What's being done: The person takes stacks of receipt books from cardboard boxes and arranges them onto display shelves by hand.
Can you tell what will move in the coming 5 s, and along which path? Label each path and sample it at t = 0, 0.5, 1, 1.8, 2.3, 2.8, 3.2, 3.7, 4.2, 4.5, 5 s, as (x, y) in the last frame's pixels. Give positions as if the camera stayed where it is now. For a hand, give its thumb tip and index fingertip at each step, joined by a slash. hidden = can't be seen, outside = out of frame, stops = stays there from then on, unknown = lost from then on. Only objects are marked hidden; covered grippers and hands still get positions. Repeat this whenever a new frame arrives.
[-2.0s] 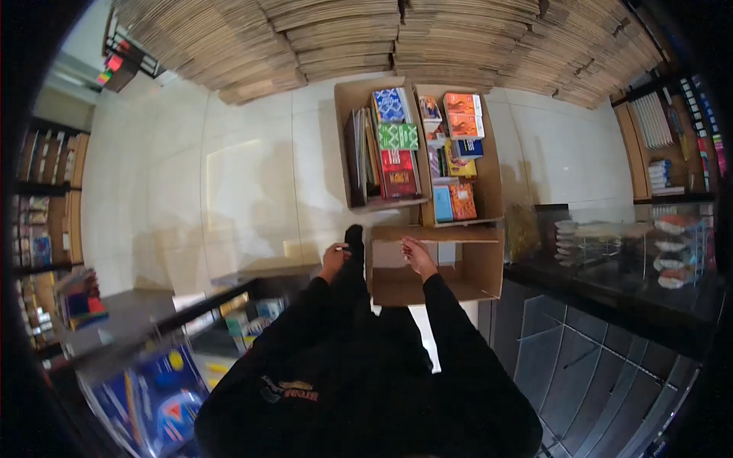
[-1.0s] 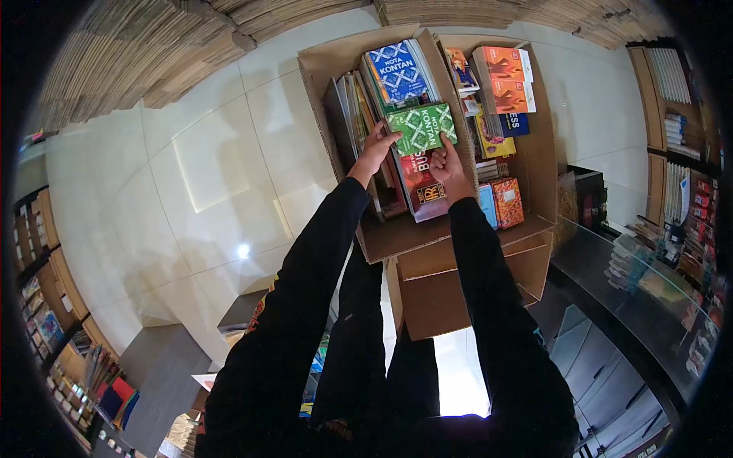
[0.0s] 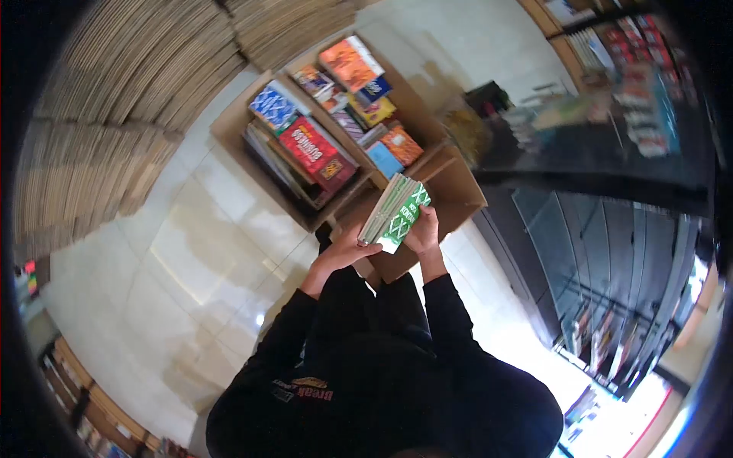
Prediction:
stack of green receipt books: (395, 213) (476, 301) (531, 352) (559, 354) (566, 365) (576, 362) (583, 357) (576, 355) (547, 339) (540, 334) (540, 335)
left hand: (380, 249)/(379, 222) (478, 311)/(478, 283) (533, 353)/(535, 341) (564, 357)/(564, 350) (569, 367)/(568, 362) (577, 363)/(577, 358) (583, 357)/(583, 351) (577, 356)/(577, 351) (549, 342)/(549, 336) (540, 336)/(541, 331) (540, 335)/(540, 330)
right hand: (423, 206)/(406, 192) (500, 300)/(490, 289) (547, 360)/(544, 345) (557, 369)/(556, 357) (562, 378)/(562, 369) (574, 367)/(573, 371) (583, 362)/(582, 364) (575, 360)/(575, 359) (545, 343)/(547, 342) (539, 338)/(540, 338) (540, 342)/(537, 344)

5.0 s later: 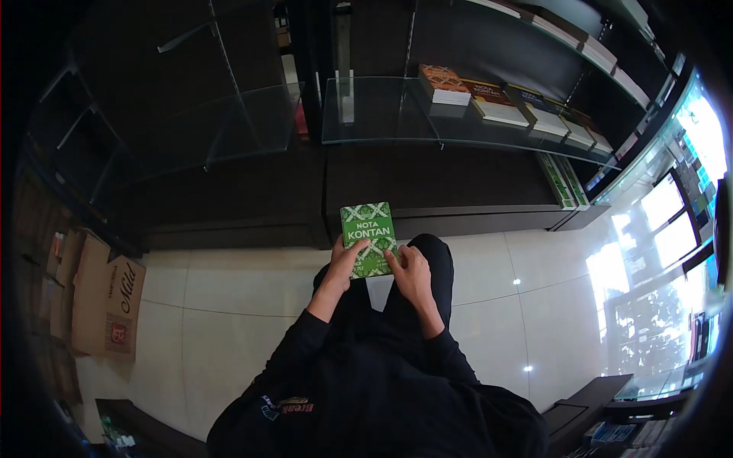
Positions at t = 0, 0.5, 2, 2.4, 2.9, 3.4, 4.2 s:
stack of green receipt books: (370, 238) (365, 234) hidden (366, 261) stops
right hand: (389, 253)/(405, 264) (387, 252)/(400, 263) (399, 100)/(407, 92) (388, 104)/(384, 94) (389, 99)/(383, 89) (390, 99)/(384, 89) (390, 191)/(390, 185)

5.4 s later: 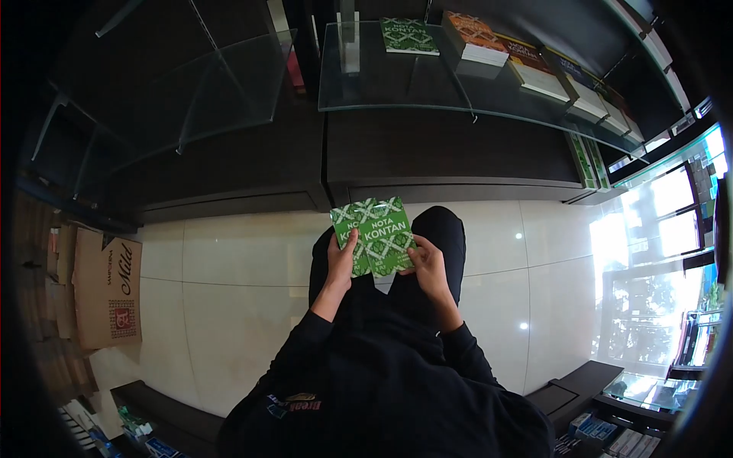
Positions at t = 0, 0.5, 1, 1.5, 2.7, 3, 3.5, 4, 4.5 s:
stack of green receipt books: (349, 237) (370, 248) (366, 247) (369, 248) (364, 247) (365, 247) (364, 243) (370, 242) (347, 242)
green Nota Kontan receipt book: (386, 235) (440, 64) (415, 54) (410, 50) (404, 31) stops
right hand: (408, 249)/(407, 236) (467, 87)/(464, 77) (437, 63)/(452, 66) (421, 76)/(418, 58) (416, 49)/(412, 35) (417, 51)/(413, 36) (404, 207)/(405, 201) (388, 251)/(394, 237) (393, 278)/(382, 248)

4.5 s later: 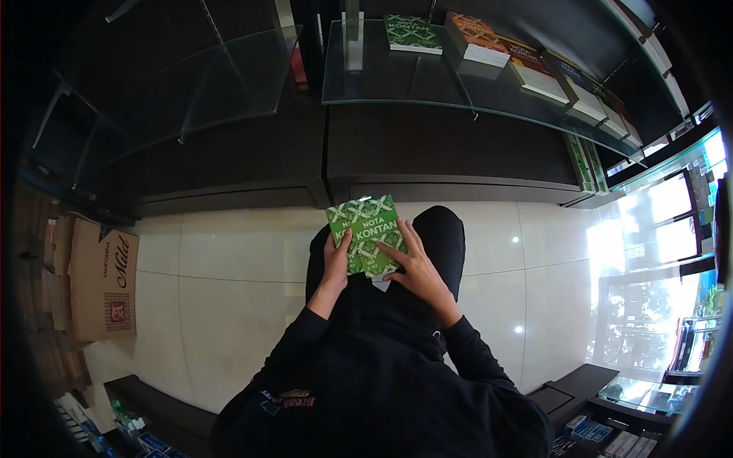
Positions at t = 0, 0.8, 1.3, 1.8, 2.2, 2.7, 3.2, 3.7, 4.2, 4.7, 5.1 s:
stack of green receipt books: (345, 237) (370, 248) stops
green Nota Kontan receipt book: (377, 235) (430, 34) (412, 44) (411, 39) (409, 30) (408, 28) (408, 26) (409, 27) stops
left hand: (348, 229)/(349, 224) (359, 244)/(363, 241) (367, 250)/(369, 248) (368, 250)/(369, 249) (367, 249)/(368, 249) (367, 249)/(369, 249) (368, 249)/(369, 249) (367, 250)/(369, 249) (367, 250)/(368, 250) (352, 247)/(364, 248) (354, 245)/(363, 243)
right hand: (390, 274)/(380, 243) (448, 75)/(440, 49) (423, 69)/(413, 49) (421, 66)/(414, 45) (420, 53)/(411, 35) (421, 50)/(412, 32) (417, 50)/(410, 31) (417, 50)/(409, 31) (419, 50)/(411, 32) (426, 114)/(424, 101) (382, 267)/(397, 253)

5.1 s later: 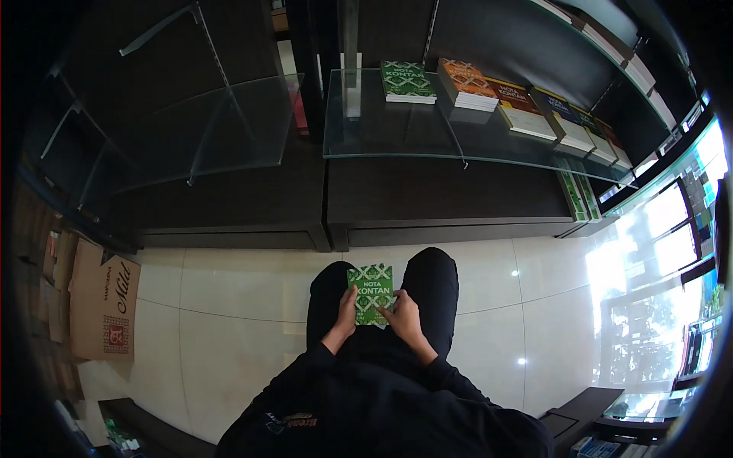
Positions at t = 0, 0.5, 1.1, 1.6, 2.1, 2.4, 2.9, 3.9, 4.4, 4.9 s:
stack of green receipt books: (371, 294) (354, 291) (361, 298) (364, 292) (363, 291) (364, 291) (364, 291) (364, 290) (368, 292) (356, 290)
green Nota Kontan receipt book: hidden (374, 289) (373, 276) (420, 81) (404, 79) (403, 79) (403, 78) (408, 82) stops
right hand: (380, 308)/(395, 295) (384, 308)/(388, 282) (386, 303)/(377, 287) (430, 117)/(423, 93) (406, 95)/(400, 82) (406, 102)/(401, 84) (405, 95)/(402, 81) (413, 104)/(417, 85) (378, 301)/(389, 286) (378, 301)/(392, 276)

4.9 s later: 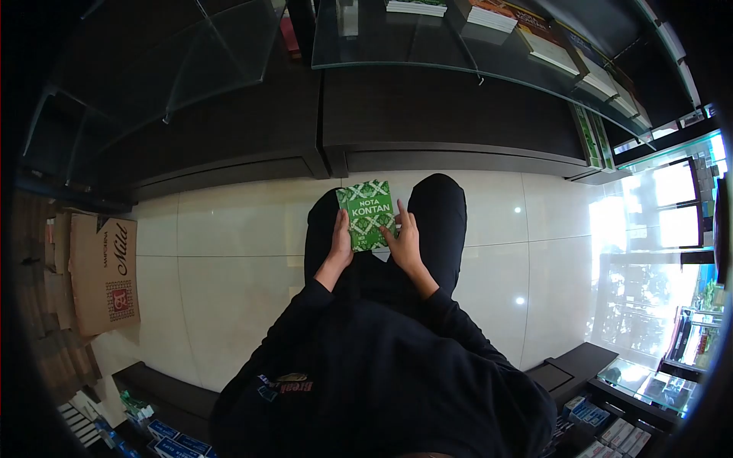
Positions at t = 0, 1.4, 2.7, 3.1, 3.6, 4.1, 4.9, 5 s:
stack of green receipt books: (356, 219) (385, 219) (377, 216) (375, 216) (375, 218) (372, 214) (369, 200) (368, 199)
green Nota Kontan receipt book: (372, 213) outside outside outside outside outside stops
left hand: (343, 210)/(351, 203) (367, 211)/(375, 207) (360, 209)/(369, 206) (358, 209)/(366, 206) (357, 209)/(366, 206) (340, 205)/(362, 200) (346, 195)/(353, 186) (346, 194)/(352, 184)
right hand: (380, 230)/(395, 202) (414, 1)/outside (403, 5)/outside (409, 12)/outside (409, 12)/outside (412, 145)/(412, 132) (383, 236)/(372, 213) (383, 234)/(371, 214)

